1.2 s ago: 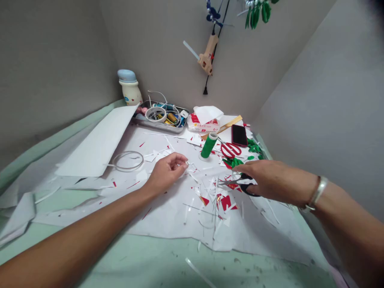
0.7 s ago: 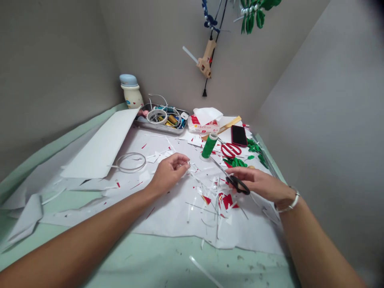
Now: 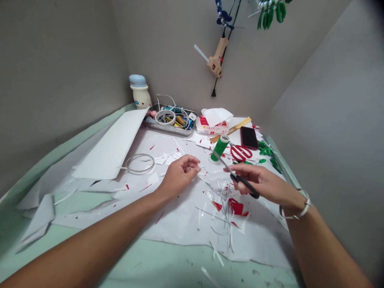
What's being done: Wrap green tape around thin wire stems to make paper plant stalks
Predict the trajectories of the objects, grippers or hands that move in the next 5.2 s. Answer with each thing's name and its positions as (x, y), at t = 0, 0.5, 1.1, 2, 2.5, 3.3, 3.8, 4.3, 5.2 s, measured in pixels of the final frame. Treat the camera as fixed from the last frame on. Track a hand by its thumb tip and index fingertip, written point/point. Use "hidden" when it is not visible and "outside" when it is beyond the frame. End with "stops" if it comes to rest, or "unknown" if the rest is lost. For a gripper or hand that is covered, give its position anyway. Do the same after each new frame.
black-handled scissors: (238, 178) (230, 182) (225, 180) (219, 177) (218, 178) (217, 201) (220, 204) stops
small white wire coil: (194, 171) (195, 171) (195, 171) (195, 175) (194, 176) (191, 174) (192, 176) (195, 176) (191, 180)
left hand: (201, 169)/(200, 164) (201, 171)/(201, 165) (201, 169)/(200, 165) (201, 171)/(202, 166) (201, 172)/(202, 166) (198, 167)/(198, 160) (199, 169)/(200, 163) (200, 170)/(201, 165) (193, 160)/(193, 154)
right hand: (233, 185)/(223, 170) (232, 192)/(222, 181) (233, 189)/(223, 188) (227, 185)/(218, 183) (228, 185)/(216, 182) (231, 206)/(215, 200) (210, 168)/(206, 160) (205, 175)/(201, 168) (202, 179)/(200, 171)

